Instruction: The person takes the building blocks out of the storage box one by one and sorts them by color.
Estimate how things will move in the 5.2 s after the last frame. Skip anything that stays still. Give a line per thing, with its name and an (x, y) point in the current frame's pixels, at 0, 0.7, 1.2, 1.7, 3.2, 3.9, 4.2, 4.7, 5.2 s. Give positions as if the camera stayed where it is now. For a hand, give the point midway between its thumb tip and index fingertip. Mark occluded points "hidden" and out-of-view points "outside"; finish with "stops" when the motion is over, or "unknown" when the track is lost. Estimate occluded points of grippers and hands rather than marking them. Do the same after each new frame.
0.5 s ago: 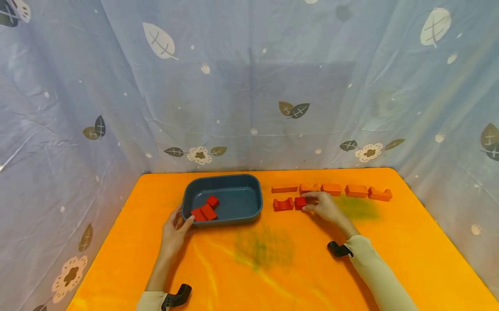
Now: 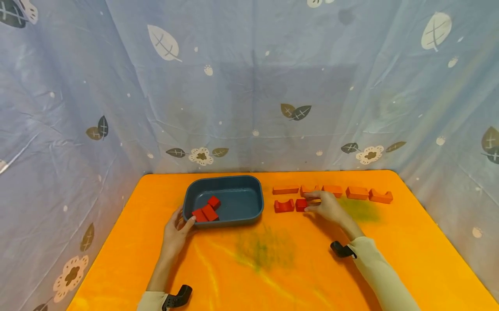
red cube block: (214, 203) (214, 203) (214, 203) (214, 203) (278, 192) (315, 206) stops
right hand: (305, 202) (262, 194) (229, 200) (215, 206) (280, 192) (317, 205) (317, 204) (285, 188) (218, 207)

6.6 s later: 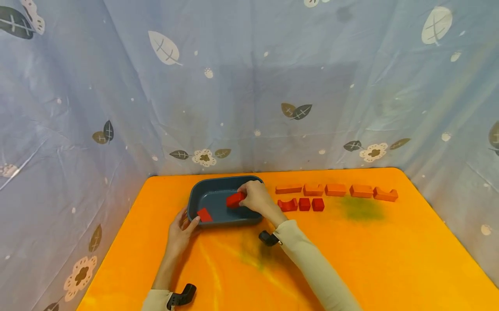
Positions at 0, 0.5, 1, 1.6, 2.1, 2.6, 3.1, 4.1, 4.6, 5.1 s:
thick red rectangular block: (235, 200) (274, 193) (316, 192) (343, 205) (338, 207) stops
flat red rectangular block: (204, 215) (204, 215) (204, 215) (204, 215) (204, 215) (204, 215) (204, 215) (204, 215) (215, 210) (232, 203)
right hand: (239, 199) (280, 192) (325, 192) (351, 204) (346, 207) (310, 191) (236, 203) (209, 216) (221, 210) (234, 202)

